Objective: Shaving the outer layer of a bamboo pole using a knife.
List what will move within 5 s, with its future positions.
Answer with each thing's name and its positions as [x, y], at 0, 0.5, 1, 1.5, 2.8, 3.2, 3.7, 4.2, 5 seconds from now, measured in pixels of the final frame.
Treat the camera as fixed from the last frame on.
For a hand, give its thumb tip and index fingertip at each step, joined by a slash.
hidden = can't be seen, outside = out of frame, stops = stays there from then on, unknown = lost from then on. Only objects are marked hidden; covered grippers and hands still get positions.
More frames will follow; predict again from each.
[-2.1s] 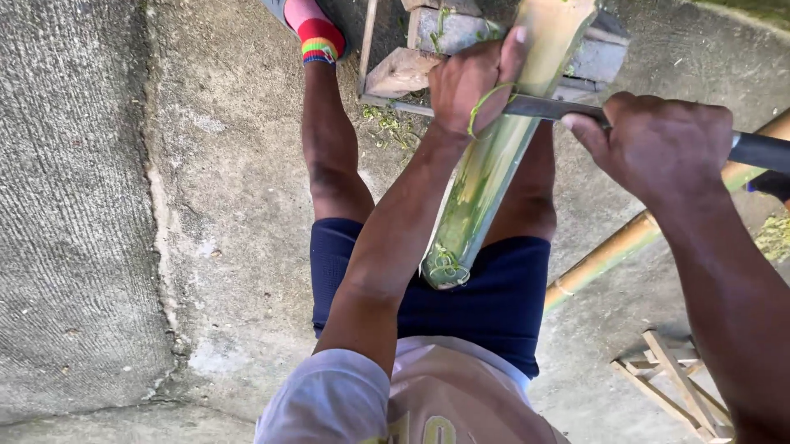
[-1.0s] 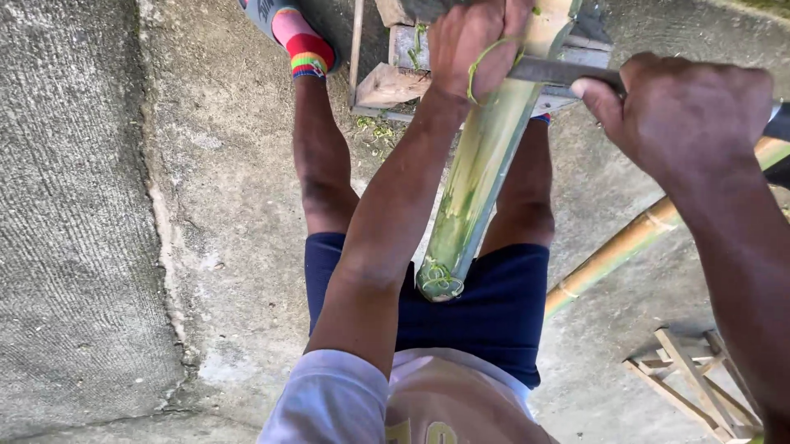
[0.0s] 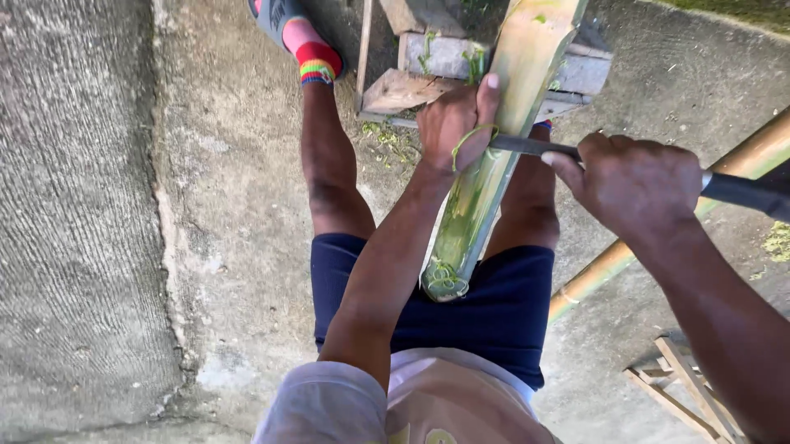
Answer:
long knife with black handle: [611, 163] [593, 213] [640, 133] [589, 213] [566, 210] [563, 225] [554, 225] [558, 201] [566, 202]
left hand: [492, 73]/[483, 108] [472, 137]/[463, 170] [524, 44]/[504, 72] [501, 126]/[481, 152] [513, 201]/[473, 189] [493, 213]/[462, 200] [492, 209]/[460, 192] [499, 194]/[468, 174] [487, 192]/[455, 176]
right hand: [557, 159]/[604, 166] [532, 208]/[581, 221] [579, 137]/[629, 150] [542, 205]/[585, 216] [530, 212]/[562, 215] [519, 223]/[557, 229] [521, 218]/[558, 226] [521, 204]/[561, 214] [519, 203]/[563, 209]

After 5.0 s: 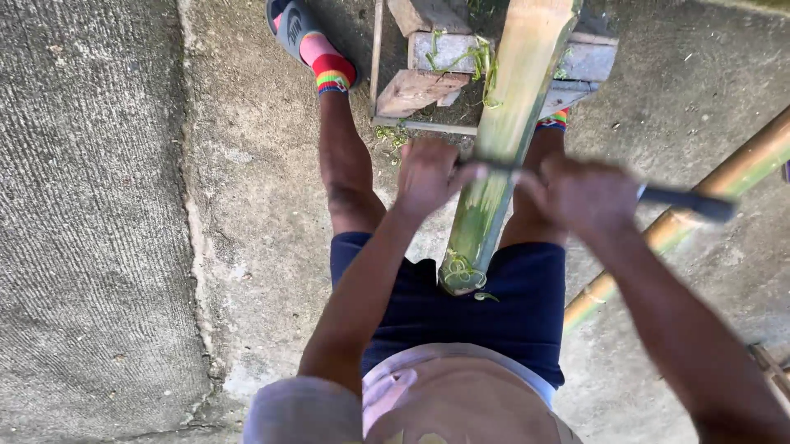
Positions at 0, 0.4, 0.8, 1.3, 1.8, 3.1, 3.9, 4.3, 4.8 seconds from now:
long knife with black handle: [563, 179] [584, 98] [546, 228] [628, 69] [596, 143] [573, 192] [590, 97] [600, 68] [548, 266]
left hand: [485, 173]/[455, 162] [493, 117]/[464, 110] [473, 226]/[444, 223] [541, 59]/[506, 37] [513, 140]/[481, 127] [488, 178]/[456, 168] [538, 90]/[506, 65] [534, 65]/[499, 35] [497, 254]/[469, 247]
right hand: [517, 182]/[561, 187] [531, 124]/[580, 124] [500, 232]/[537, 230] [578, 75]/[623, 81] [547, 151]/[586, 153] [520, 187]/[558, 189] [555, 104]/[585, 110] [559, 78]/[590, 80] [524, 262]/[547, 264]

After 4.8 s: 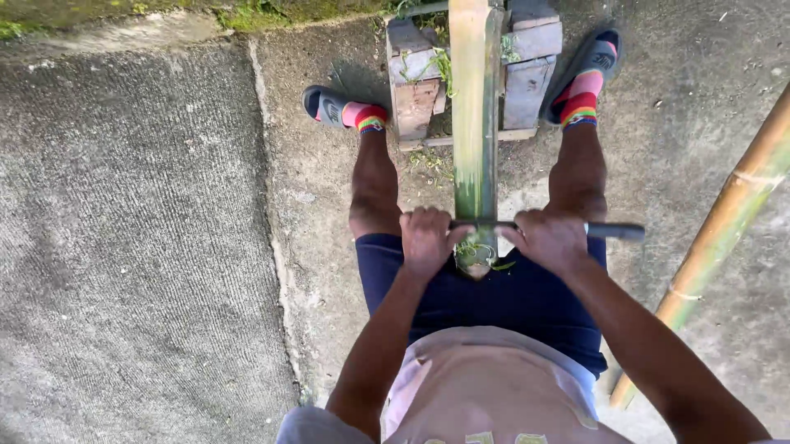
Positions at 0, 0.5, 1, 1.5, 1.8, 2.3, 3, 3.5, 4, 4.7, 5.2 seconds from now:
long knife with black handle: [523, 227] [510, 34] [508, 144] [507, 143] [512, 69] [514, 224] [508, 135] [505, 232] [492, 20] [499, 252] [497, 16]
left hand: [470, 223]/[445, 220] [456, 40]/[421, 39] [460, 151]/[429, 152] [453, 148]/[428, 145] [446, 81]/[418, 74] [466, 226]/[441, 220] [458, 140]/[431, 129] [455, 234]/[432, 227] [436, 27]/[407, 12] [459, 249]/[432, 245] unknown
right hand: [498, 226]/[526, 226] [483, 51]/[516, 49] [483, 152]/[518, 153] [481, 151]/[515, 152] [476, 81]/[514, 76] [493, 231]/[523, 230] [481, 142]/[518, 139] [487, 241]/[518, 240] [481, 43]/[515, 34] [484, 252]/[513, 251] [489, 38]/[524, 38]

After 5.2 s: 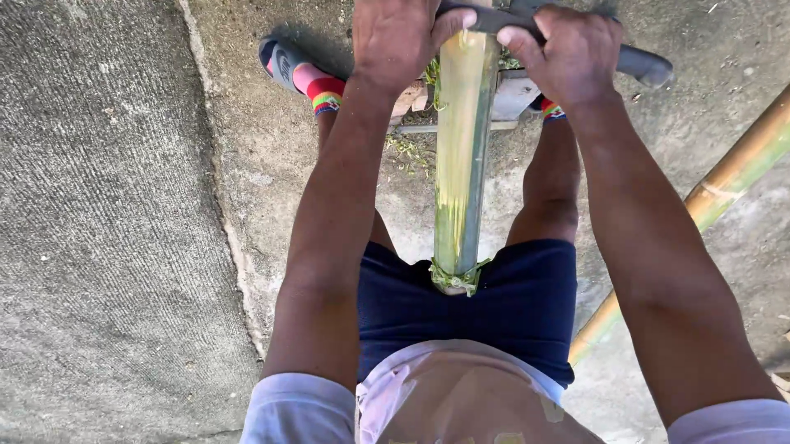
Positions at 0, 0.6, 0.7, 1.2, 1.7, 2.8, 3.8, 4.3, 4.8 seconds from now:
long knife with black handle: [521, 25] [496, 261] [501, 227] [493, 248] [494, 186] [502, 180] [498, 195] [500, 164] [508, 54]
right hand: [510, 51]/[546, 52] [483, 259]/[511, 260] [486, 230]/[515, 232] [484, 244]/[509, 243] [471, 189]/[508, 191] [477, 188]/[513, 190] [472, 205]/[506, 207] [481, 168]/[514, 175] [496, 69]/[526, 68]

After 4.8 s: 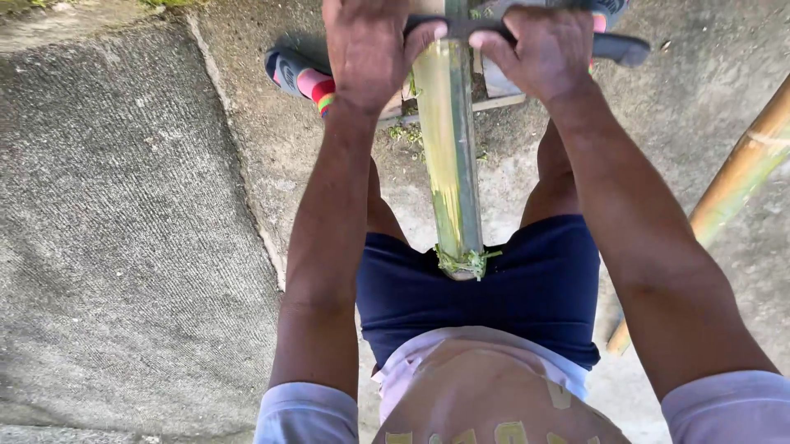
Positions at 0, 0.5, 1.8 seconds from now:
long knife with black handle: [494, 30] [497, 122] [503, 182]
right hand: [481, 48]/[517, 41] [475, 130]/[517, 132] [478, 191]/[518, 191]

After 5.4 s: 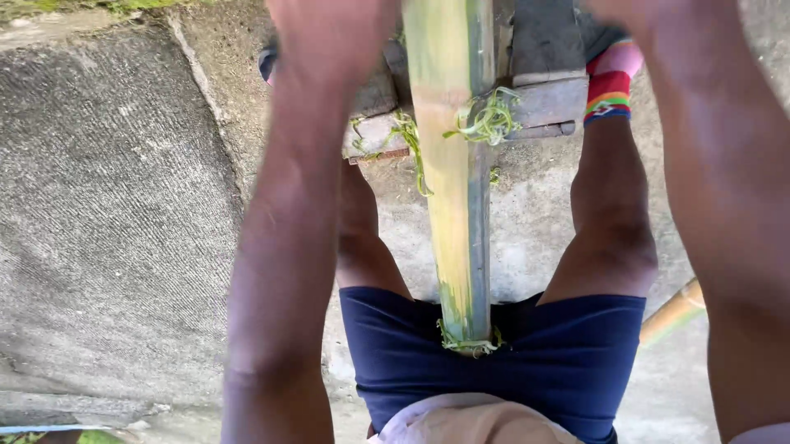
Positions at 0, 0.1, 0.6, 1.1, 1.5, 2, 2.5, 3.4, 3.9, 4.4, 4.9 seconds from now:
long knife with black handle: hidden [531, 52] [532, 97] [514, 283] [520, 220] [519, 128] [513, 317] [533, 176] [470, 205] [532, 244] [510, 240]
partly shaved green bamboo pole: [453, 136] [453, 136] [453, 136] [453, 136] [453, 136] [453, 136] [453, 136] [489, 137] [473, 154] [480, 152] [480, 152]
right hand: [511, 64]/[577, 67] [515, 86]/[579, 89] [514, 106]/[568, 107] [502, 281]/[534, 279] [516, 217]/[551, 220] [513, 153]/[543, 141] [500, 310]/[532, 307] [475, 197]/[530, 162] [456, 237]/[503, 178] [501, 255]/[525, 225] [572, 234]/[592, 233]

